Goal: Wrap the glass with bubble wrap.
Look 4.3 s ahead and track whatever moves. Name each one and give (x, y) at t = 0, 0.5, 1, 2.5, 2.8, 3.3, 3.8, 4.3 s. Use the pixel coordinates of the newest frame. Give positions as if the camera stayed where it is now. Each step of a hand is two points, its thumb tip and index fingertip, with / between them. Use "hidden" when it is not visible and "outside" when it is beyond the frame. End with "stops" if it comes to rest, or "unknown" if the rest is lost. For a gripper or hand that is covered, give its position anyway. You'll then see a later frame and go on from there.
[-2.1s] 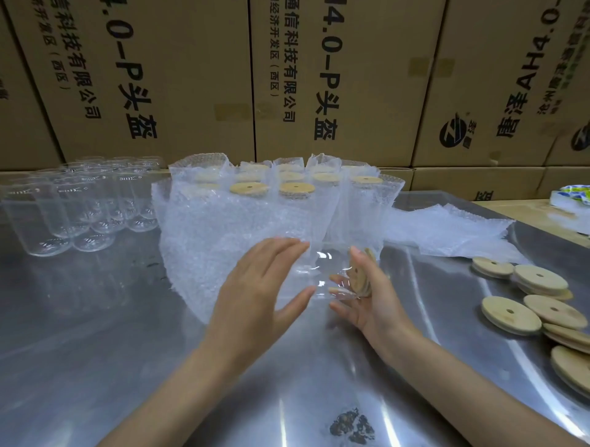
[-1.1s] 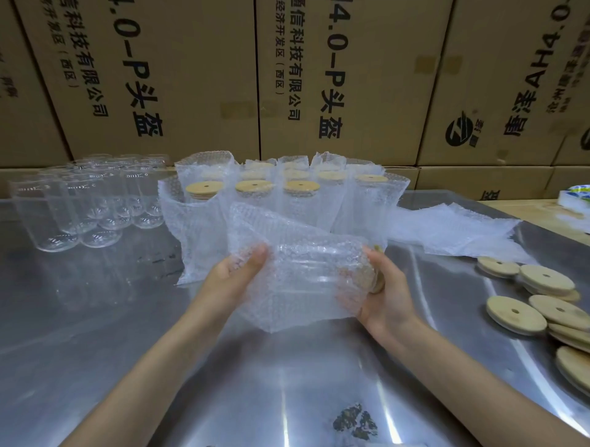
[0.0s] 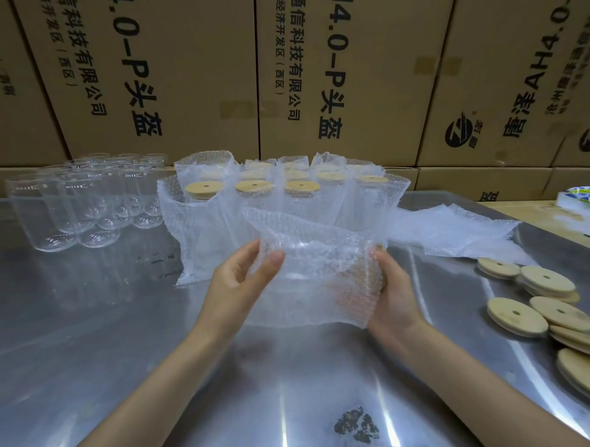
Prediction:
clear glass with wooden lid: (318, 272) (314, 271) (316, 265) (315, 295) (304, 294) (398, 244) (361, 227) (342, 222)
bubble wrap pouch: (312, 271) (308, 278) (309, 272) (323, 306) (304, 301) (391, 247) (363, 230) (344, 227)
left hand: (284, 255)/(280, 240) (275, 259)/(273, 243) (295, 260)/(288, 257) (344, 290)/(336, 241) (291, 251)/(287, 218) (214, 237)/(175, 228) (219, 240)/(181, 234) (218, 236)/(187, 234)
right hand: (363, 250)/(337, 251) (379, 237)/(357, 236) (300, 304)/(271, 280) (317, 305)/(302, 243) (290, 344)/(291, 276) (361, 247)/(399, 229) (333, 230)/(374, 223) (320, 228)/(361, 211)

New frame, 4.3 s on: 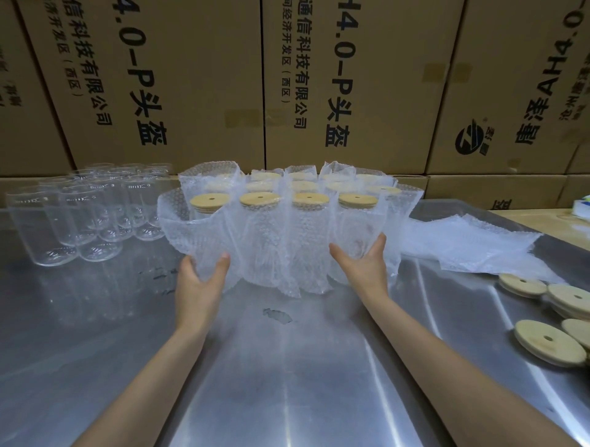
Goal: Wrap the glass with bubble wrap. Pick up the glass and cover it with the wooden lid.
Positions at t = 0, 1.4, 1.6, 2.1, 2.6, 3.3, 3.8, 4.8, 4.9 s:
clear drinking glass: (89, 224) (89, 224) (89, 224) (89, 224) (97, 233) (282, 307) (331, 299) (325, 301) (323, 302)
round wooden lid with hole: (549, 342) (549, 342) (549, 342) (549, 342) (549, 342) (549, 342) (549, 342) (384, 305) (383, 305)
left hand: (223, 252)/(191, 249) (119, 234)/(82, 189) (103, 230)/(77, 183) (106, 228)/(86, 182) (97, 226)/(105, 230) (308, 331)/(298, 254) (346, 331)/(317, 291) (342, 338)/(315, 293) (342, 336)/(315, 293)
right hand: (330, 242)/(373, 224) (258, 316)/(259, 305) (256, 317)/(258, 305) (256, 320)/(257, 306) (259, 319)/(261, 309) (259, 346)/(279, 274) (325, 339)/(330, 271) (368, 311)/(363, 291) (365, 310)/(365, 286)

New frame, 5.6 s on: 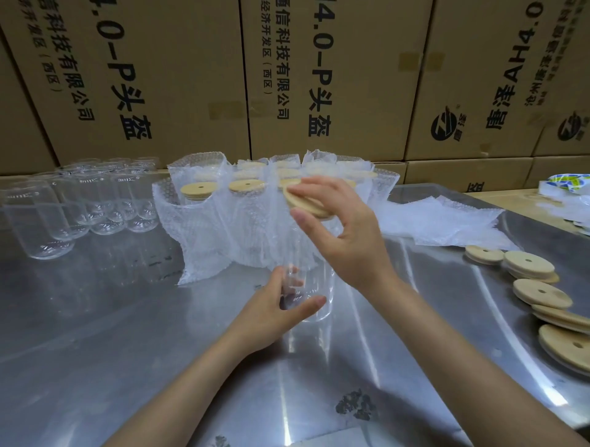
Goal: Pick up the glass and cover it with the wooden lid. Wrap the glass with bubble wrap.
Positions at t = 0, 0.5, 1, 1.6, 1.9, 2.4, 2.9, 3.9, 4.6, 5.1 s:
clear drinking glass: (309, 269) (309, 273) (312, 270) (312, 271) (312, 271) (313, 273) (313, 273) (313, 273) (349, 269) (323, 278)
round wooden lid with hole: (308, 201) (308, 223) (313, 220) (312, 220) (312, 220) (313, 220) (313, 219) (313, 219) (380, 228) (370, 253)
bubble wrap pouch: hidden hidden hidden (441, 222) (442, 219) (442, 221) (407, 203) (205, 193) (219, 308) (227, 310)
left hand: (323, 300)/(303, 268) (325, 300)/(305, 267) (326, 301)/(308, 272) (323, 301)/(307, 268) (324, 300)/(306, 267) (325, 301)/(307, 272) (319, 287)/(288, 235) (177, 222)/(187, 188) (274, 284)/(253, 297) (276, 296)/(270, 314)
right hand: (294, 207)/(290, 189) (288, 236)/(291, 217) (331, 234)/(325, 204) (405, 242)/(417, 229) (415, 243)/(430, 241) (426, 234)/(434, 241) (428, 205)/(426, 213) (327, 258)/(338, 218) (351, 244)/(386, 224) (358, 245)/(351, 236)

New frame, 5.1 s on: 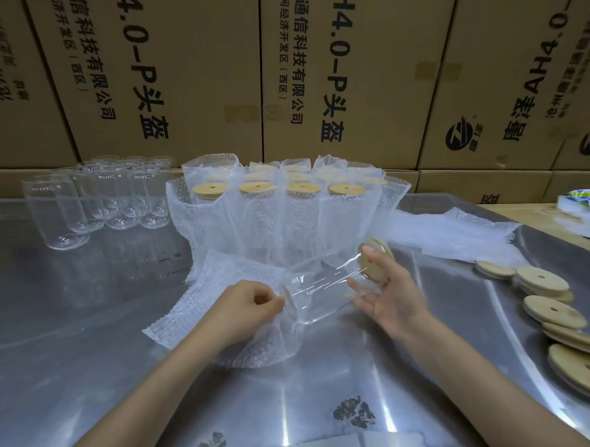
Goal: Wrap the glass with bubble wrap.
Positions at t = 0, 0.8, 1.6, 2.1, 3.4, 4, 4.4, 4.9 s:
clear drinking glass: (327, 283) (309, 288) (314, 292) (316, 290) (320, 275) (328, 291) (315, 303) (303, 303)
round wooden lid with hole: (375, 261) (359, 276) (368, 292) (373, 289) (357, 236) (333, 239) (316, 248) (299, 250)
bubble wrap pouch: (230, 309) (256, 283) (307, 289) (313, 284) (308, 274) (328, 296) (317, 313) (305, 310)
left hand: (279, 298)/(273, 316) (337, 294)/(336, 276) (278, 267)/(286, 267) (278, 269)/(280, 256) (300, 279)/(294, 267) (348, 332)/(336, 273) (340, 310)/(322, 253) (277, 246)/(288, 223)
right hand: (364, 252)/(357, 243) (336, 267)/(335, 266) (345, 264)/(341, 272) (355, 264)/(343, 269) (315, 270)/(287, 270) (326, 284)/(318, 250) (310, 293)/(306, 250) (280, 319)/(302, 249)

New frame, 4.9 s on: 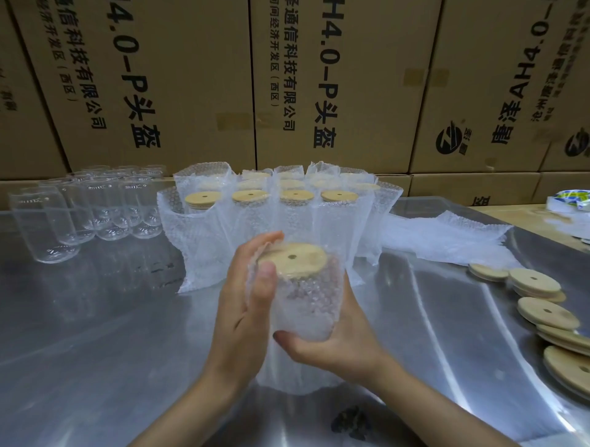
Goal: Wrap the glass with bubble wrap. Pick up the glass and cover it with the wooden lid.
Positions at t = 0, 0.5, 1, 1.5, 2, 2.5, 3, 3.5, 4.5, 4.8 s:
clear drinking glass: (298, 313) (425, 251) (382, 234) stops
round wooden lid with hole: (292, 259) (444, 211) (389, 200) stops
bubble wrap pouch: (300, 321) (423, 249) (383, 234) (382, 235) (385, 240) stops
clear drinking glass: (44, 226) (44, 226) (44, 226) (44, 226) (44, 226) (44, 226) (48, 225) (68, 231) (300, 294) (314, 293)
left hand: (270, 257)/(281, 232) (191, 255)/(164, 249) (210, 251)/(194, 243) (217, 249)/(198, 242) (213, 260)/(190, 251) (123, 259)/(100, 241) (82, 209)/(39, 172) (69, 243)/(81, 233) (306, 302)/(282, 242) (325, 304)/(285, 260)
right hand: (275, 330)/(296, 258) (396, 231)/(460, 224) (360, 222)/(404, 207) (361, 224)/(400, 208) (301, 272)/(303, 254) (236, 326)/(230, 308) (235, 331)/(226, 313) (236, 330)/(227, 313) (283, 316)/(302, 269) (304, 293)/(321, 249)

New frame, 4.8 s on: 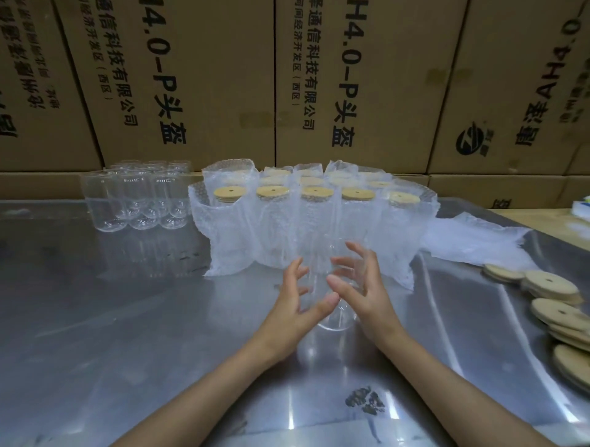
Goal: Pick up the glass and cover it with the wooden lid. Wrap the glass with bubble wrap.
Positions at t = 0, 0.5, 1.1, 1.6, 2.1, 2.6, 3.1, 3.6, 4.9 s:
round wooden lid with hole: (571, 337) (571, 337) (577, 340) (472, 303) (411, 253) (342, 242) (346, 247) (348, 237) (353, 234)
round wooden lid with hole: (560, 314) (560, 314) (547, 303) (450, 281) (444, 281) stops
left hand: (343, 292)/(306, 252) (345, 318)/(320, 272) (346, 320)/(324, 276) (349, 320)/(325, 274) (350, 320)/(328, 276) (351, 319)/(330, 277) (352, 321)/(331, 276) stops
right hand: (324, 281)/(340, 242) (417, 276)/(437, 271) (519, 314)/(545, 313) (441, 303)/(443, 285) (374, 234)/(375, 224) (311, 227)/(308, 223) (317, 241)/(318, 223) (464, 258)/(460, 248) (460, 262)/(464, 250)

